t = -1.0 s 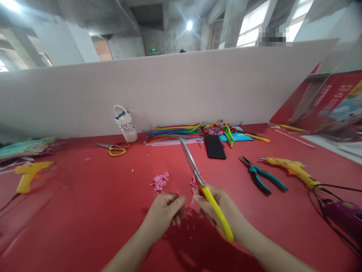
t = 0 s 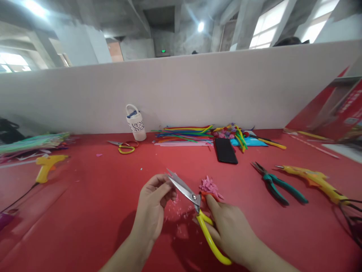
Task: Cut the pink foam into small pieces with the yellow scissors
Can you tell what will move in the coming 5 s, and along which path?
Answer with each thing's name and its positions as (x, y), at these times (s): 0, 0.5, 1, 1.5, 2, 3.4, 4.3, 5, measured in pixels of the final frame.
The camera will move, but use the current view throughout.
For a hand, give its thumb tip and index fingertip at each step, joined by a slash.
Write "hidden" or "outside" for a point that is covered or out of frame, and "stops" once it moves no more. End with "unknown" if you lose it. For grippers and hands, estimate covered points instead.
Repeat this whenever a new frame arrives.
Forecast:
large yellow-handled scissors: (199, 209) (198, 209) (198, 209) (198, 208) (201, 207) (218, 194) (226, 171) (218, 175)
small pink foam piece: (172, 177) (168, 176) (166, 176) (167, 177) (169, 177) (203, 211) hidden hidden
left hand: (172, 183)/(171, 184) (169, 182)/(169, 181) (169, 181)/(170, 180) (169, 181)/(169, 179) (170, 181)/(170, 179) (205, 211)/(201, 215) (170, 183)/(172, 184) (174, 173)/(178, 175)
right hand: (199, 215)/(206, 212) (200, 216)/(206, 211) (201, 216)/(205, 212) (200, 215)/(207, 212) (199, 212)/(206, 213) (204, 204)/(205, 205) (218, 180)/(221, 184) (216, 183)/(219, 188)

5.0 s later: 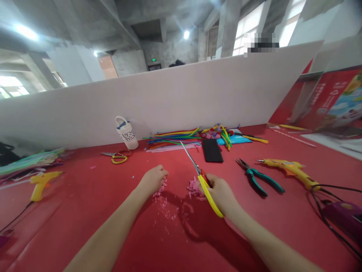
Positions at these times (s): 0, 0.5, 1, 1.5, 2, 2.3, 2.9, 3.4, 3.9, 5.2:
large yellow-handled scissors: (200, 175) (199, 176) (191, 197) (188, 200) (185, 202) (183, 207) stops
small pink foam piece: hidden (160, 173) (183, 206) (183, 209) (162, 187) (152, 182) (150, 181) stops
left hand: (163, 178)/(167, 179) (163, 175)/(165, 174) (183, 208)/(182, 209) (186, 213)/(185, 213) (165, 192)/(163, 191) (154, 186)/(155, 185) (151, 185)/(152, 183) stops
right hand: (198, 183)/(202, 188) (198, 185)/(201, 188) (184, 209)/(187, 208) (186, 210)/(193, 211) (184, 212)/(192, 209) (182, 213)/(190, 212) (185, 215)/(192, 210) (186, 215)/(192, 210) (186, 216)/(192, 210) (186, 211)/(195, 212)

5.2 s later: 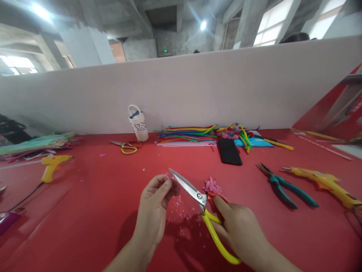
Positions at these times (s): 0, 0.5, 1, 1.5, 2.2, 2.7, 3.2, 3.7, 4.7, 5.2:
large yellow-handled scissors: (204, 209) (221, 196) (216, 203) (203, 209) (203, 210) (203, 210) (204, 210) (219, 199) (202, 208) (201, 208)
small pink foam piece: (169, 177) (211, 212) (204, 211) (173, 177) (170, 178) (170, 177) (169, 177) (198, 202) (173, 182) (170, 177)
left hand: (170, 181)/(172, 181) (211, 214)/(213, 217) (205, 209)/(203, 211) (174, 181)/(176, 182) (173, 181)/(175, 183) (173, 181)/(176, 183) (172, 181)/(174, 182) (198, 203)/(200, 205) (177, 185)/(180, 185) (171, 181)/(174, 181)
right hand: (207, 213)/(216, 216) (210, 205)/(211, 210) (209, 212)/(219, 215) (200, 221)/(211, 213) (204, 218)/(211, 214) (203, 218)/(211, 215) (203, 218)/(215, 217) (209, 207)/(211, 210) (204, 215)/(213, 213) (204, 213)/(212, 210)

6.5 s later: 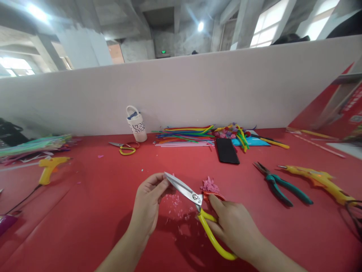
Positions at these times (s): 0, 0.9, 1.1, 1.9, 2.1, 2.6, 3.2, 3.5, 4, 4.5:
large yellow-handled scissors: (200, 208) (200, 209) (200, 209) (209, 202) (217, 195) (212, 199) (199, 208) stops
small pink foam piece: (166, 176) (167, 177) (167, 177) (180, 185) (205, 211) (204, 215) (168, 177) stops
left hand: (169, 180)/(171, 180) (168, 180)/(171, 180) (168, 181)/(171, 179) (183, 190)/(183, 191) (203, 211)/(206, 215) (210, 219)/(207, 219) (171, 182)/(174, 183) stops
right hand: (203, 214)/(212, 213) (204, 214)/(210, 212) (203, 214)/(210, 212) (204, 206)/(212, 211) (205, 206)/(205, 208) (204, 211)/(211, 214) (199, 216)/(209, 215) (202, 216)/(208, 212) (201, 216)/(208, 213) (202, 217)/(210, 214)

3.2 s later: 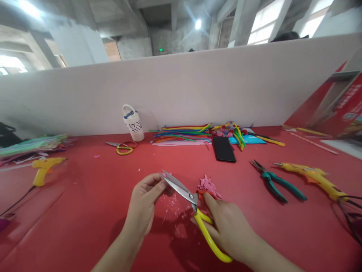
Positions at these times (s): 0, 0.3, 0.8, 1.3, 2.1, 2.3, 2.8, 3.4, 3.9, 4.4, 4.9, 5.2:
large yellow-handled scissors: (196, 207) (196, 207) (196, 208) (197, 208) (213, 192) (212, 195) (212, 192) (211, 196) (196, 207) (196, 209) (196, 208) (201, 207)
small pink foam piece: (164, 176) (164, 176) (163, 176) (163, 177) (203, 214) (204, 215) (204, 211) (194, 203) (166, 177) (165, 177) (165, 177) (168, 178)
left hand: (167, 181)/(169, 183) (166, 181)/(169, 183) (166, 181)/(169, 183) (166, 181)/(169, 182) (203, 216)/(205, 221) (203, 221)/(206, 225) (203, 218)/(204, 222) (195, 205)/(193, 206) (167, 181)/(168, 184) stops
right hand: (195, 215)/(205, 213) (198, 215)/(204, 210) (198, 214)/(205, 211) (198, 215)/(206, 213) (202, 203)/(201, 206) (201, 209)/(204, 212) (203, 207)/(206, 210) (199, 207)/(208, 209) (195, 215)/(205, 214) (196, 215)/(204, 215) (196, 215)/(204, 215) (197, 213)/(208, 217)

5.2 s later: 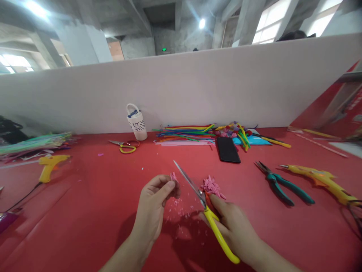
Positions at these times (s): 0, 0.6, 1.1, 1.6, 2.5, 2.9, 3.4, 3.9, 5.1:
large yellow-handled scissors: (206, 208) (215, 194) (225, 173) (232, 168) (223, 175) (210, 194) (212, 194) (208, 198) (204, 204)
small pink foam piece: (173, 178) (198, 201) hidden hidden hidden hidden hidden hidden hidden
small pink foam piece: hidden hidden hidden hidden (166, 177) (197, 202) (204, 209) (192, 195) (172, 177)
left hand: (173, 183)/(173, 185) (196, 205)/(196, 209) (190, 197)/(189, 206) (166, 180)/(168, 181) (167, 178)/(167, 179) (199, 203)/(197, 206) (207, 212)/(203, 215) (193, 199)/(192, 202) (173, 182)/(173, 182)
right hand: (201, 213)/(213, 218) (204, 206)/(212, 207) (218, 186)/(220, 188) (222, 177)/(226, 183) (216, 184)/(218, 187) (204, 205)/(207, 207) (207, 210)/(210, 211) (205, 213)/(206, 211) (204, 209)/(211, 212)

